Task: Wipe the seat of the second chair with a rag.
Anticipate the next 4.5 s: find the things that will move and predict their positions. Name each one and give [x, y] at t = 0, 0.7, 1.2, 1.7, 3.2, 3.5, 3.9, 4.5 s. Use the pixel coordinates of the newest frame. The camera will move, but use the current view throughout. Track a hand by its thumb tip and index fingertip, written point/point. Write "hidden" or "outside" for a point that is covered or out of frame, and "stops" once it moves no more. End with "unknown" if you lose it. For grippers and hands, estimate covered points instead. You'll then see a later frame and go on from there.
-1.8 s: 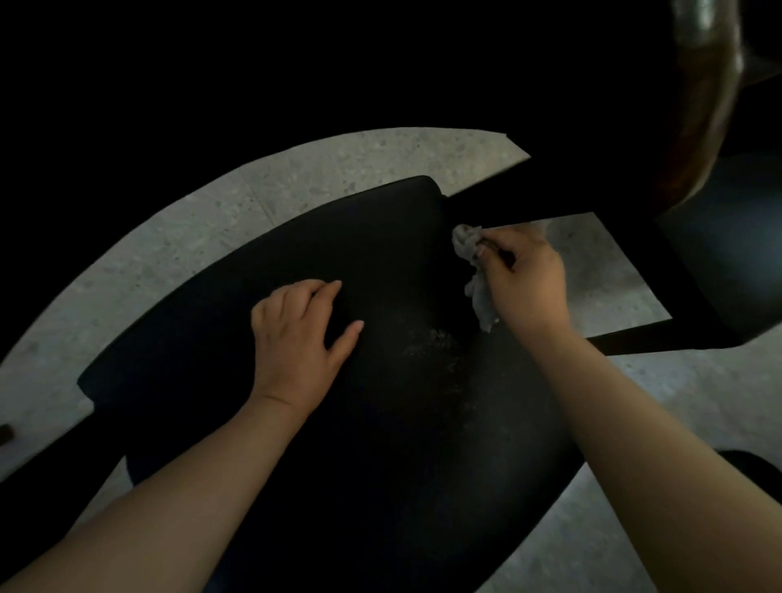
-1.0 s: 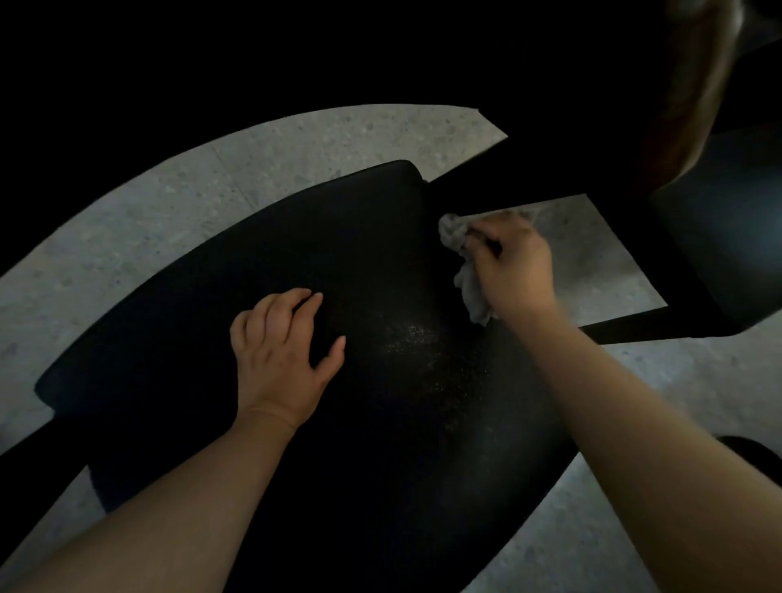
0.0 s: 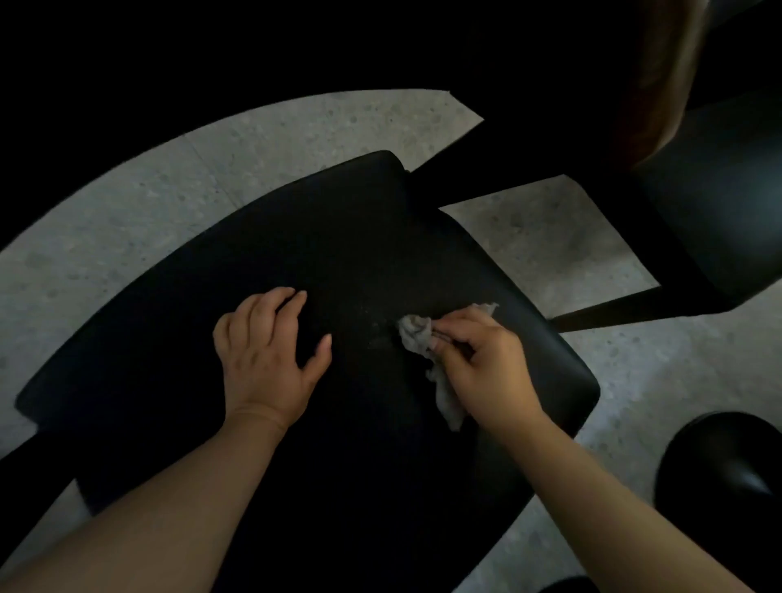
gray rag: [437, 357] [483, 352] [474, 385] [509, 397] [549, 435] [470, 331] [369, 266] [352, 302]
left hand: [322, 332]/[292, 294] [322, 332]/[293, 294] [321, 332]/[292, 291] [406, 413]/[357, 348] [401, 416]/[346, 356] [376, 402]/[347, 343] [295, 383]/[225, 318] [296, 381]/[225, 317]
right hand: [432, 335]/[417, 326] [487, 327]/[476, 313] [475, 358]/[464, 345] [512, 381]/[507, 361] [558, 418]/[553, 405] [478, 311]/[466, 293] [370, 242]/[357, 227] [345, 286]/[325, 282]

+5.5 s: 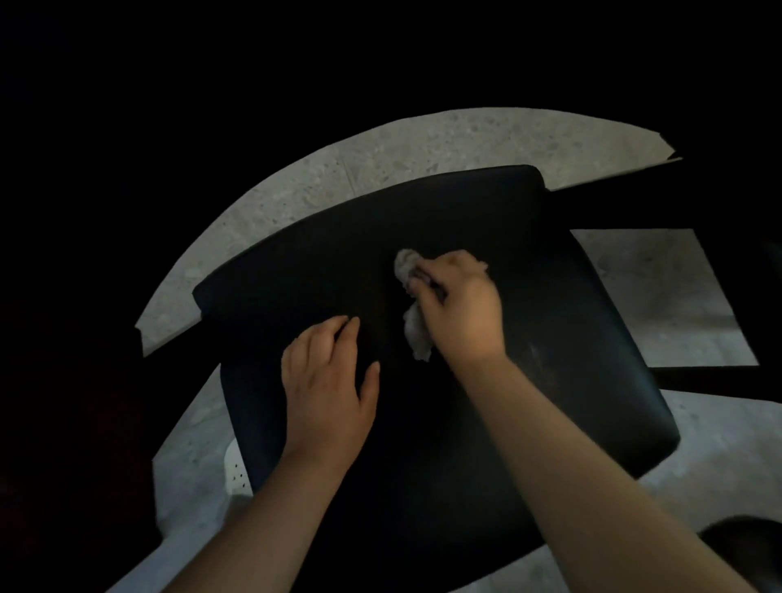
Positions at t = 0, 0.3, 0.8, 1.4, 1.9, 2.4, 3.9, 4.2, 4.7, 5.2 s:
gray rag: [414, 296] [444, 410] [433, 371] [384, 355] [446, 347] [484, 351] [562, 378] [557, 361] [592, 378] [623, 463]
left hand: [372, 365]/[351, 323] [352, 387]/[339, 348] [346, 386]/[338, 347] [315, 395]/[304, 359] [320, 398]/[305, 359] [366, 391]/[352, 351] [450, 367]/[422, 315] [452, 367]/[421, 315] [517, 435]/[500, 356] [509, 478]/[495, 364]
right hand: [416, 282]/[412, 261] [445, 395]/[442, 373] [439, 361]/[448, 335] [389, 344]/[389, 322] [459, 325]/[460, 306] [498, 332]/[502, 308] [562, 371]/[545, 355] [551, 352]/[537, 343] [592, 360]/[577, 344] [623, 445]/[610, 423]

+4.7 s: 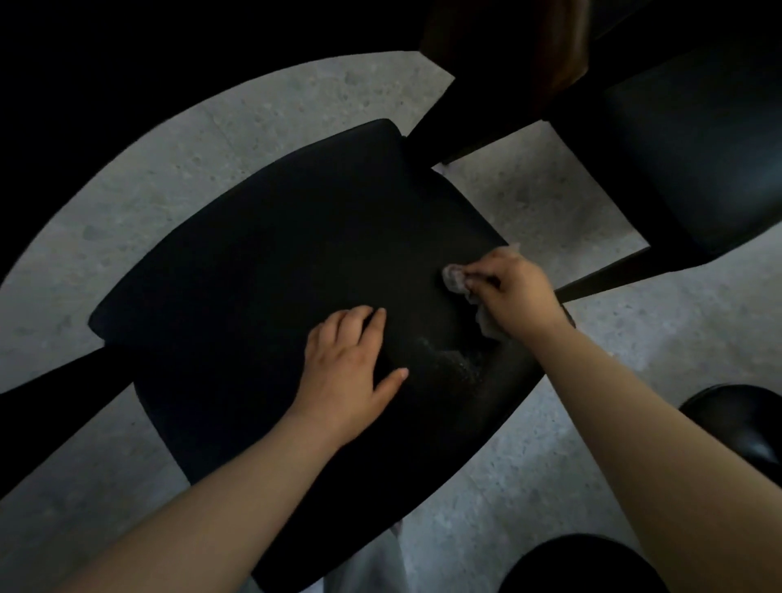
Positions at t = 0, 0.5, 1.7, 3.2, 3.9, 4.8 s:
gray rag: [475, 295] [512, 360] [504, 496] [451, 380] [548, 421] [478, 431]
left hand: [408, 362]/[381, 298] [422, 405]/[384, 307] [419, 406]/[386, 308] [348, 360]/[332, 316] [382, 388]/[366, 327] [387, 392]/[364, 327]
right hand: [470, 278]/[456, 268] [509, 343]/[493, 328] [507, 466]/[500, 453] [460, 366]/[465, 355] [561, 413]/[574, 404] [480, 433]/[505, 412]

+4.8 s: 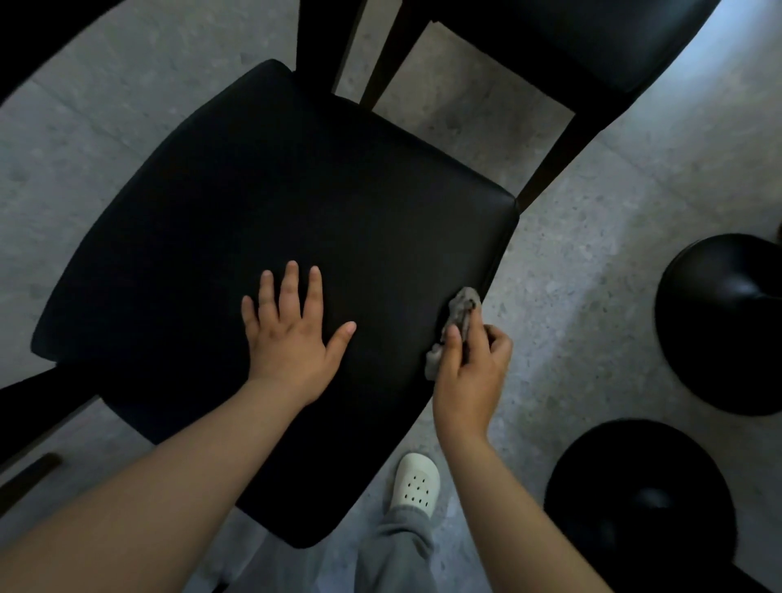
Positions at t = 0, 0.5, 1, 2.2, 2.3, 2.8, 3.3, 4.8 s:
gray rag: [452, 328] [537, 279] [463, 327] [515, 244] [511, 239] [476, 212] [408, 169] [470, 250]
left hand: [351, 318]/[310, 264] [350, 319]/[309, 265] [350, 319]/[309, 265] [361, 291]/[329, 250] [367, 295]/[329, 250] [369, 301]/[329, 251] [367, 305]/[330, 250] [318, 345]/[295, 307]
right hand: [453, 328]/[472, 302] [553, 267]/[546, 268] [469, 323]/[476, 301] [536, 234]/[539, 227] [525, 226]/[532, 214] [489, 198]/[496, 180] [416, 186]/[414, 149] [473, 251]/[477, 232]

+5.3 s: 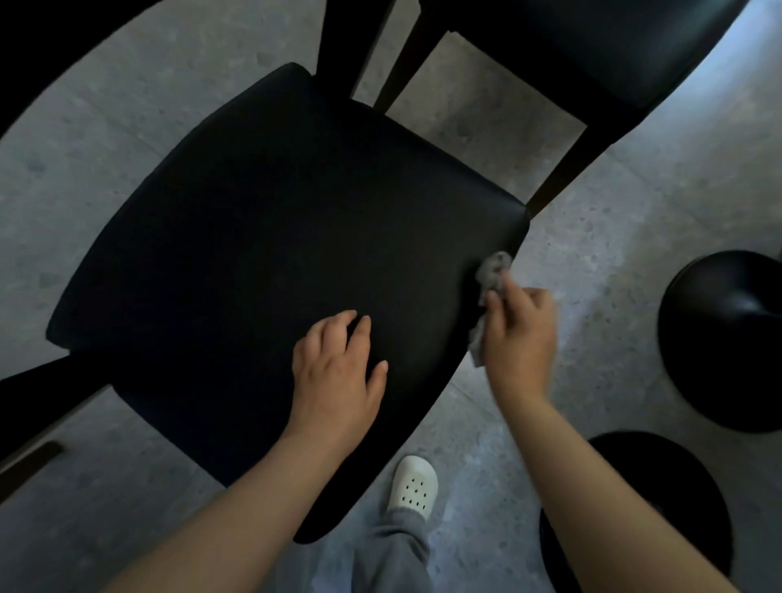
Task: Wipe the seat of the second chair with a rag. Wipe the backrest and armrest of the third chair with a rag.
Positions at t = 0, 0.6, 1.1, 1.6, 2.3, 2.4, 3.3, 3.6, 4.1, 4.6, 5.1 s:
gray rag: [486, 301] [515, 302] [576, 333] hidden hidden hidden hidden hidden hidden hidden hidden
left hand: [383, 360]/[362, 316] [391, 356]/[367, 308] [406, 358]/[386, 279] unknown
right hand: [493, 297]/[497, 272] [530, 282]/[526, 269] [608, 288]/[587, 270] unknown

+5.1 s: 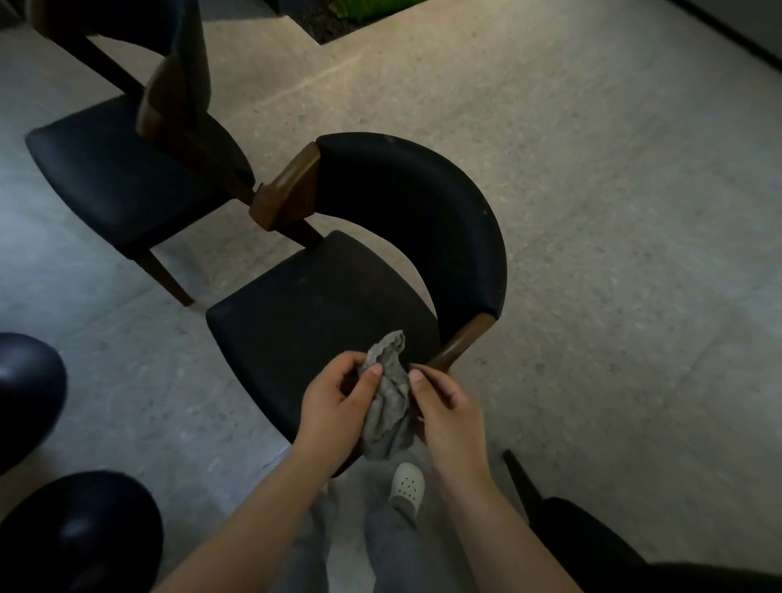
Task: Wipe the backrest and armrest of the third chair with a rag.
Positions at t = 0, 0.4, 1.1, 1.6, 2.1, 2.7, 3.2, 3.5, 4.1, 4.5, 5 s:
gray rag: [387, 395] [372, 382] [430, 369] [413, 373] [470, 336] [423, 352] [485, 296] [487, 295] [471, 282] [446, 306] [474, 279]
left hand: [375, 365]/[383, 365] [368, 358]/[369, 354] [434, 356]/[430, 352] [418, 347]/[419, 357] [477, 324]/[469, 320] [432, 329]/[426, 338] [497, 290]/[488, 280] [497, 291]/[484, 285] [478, 284]/[471, 275] [445, 299]/[448, 308] [482, 268]/[483, 260]
right hand: [413, 374]/[408, 364] [469, 387]/[467, 376] [449, 386]/[448, 378] [449, 386]/[448, 379] [449, 387]/[446, 391] [490, 330]/[492, 325] [492, 335]/[486, 330] stops

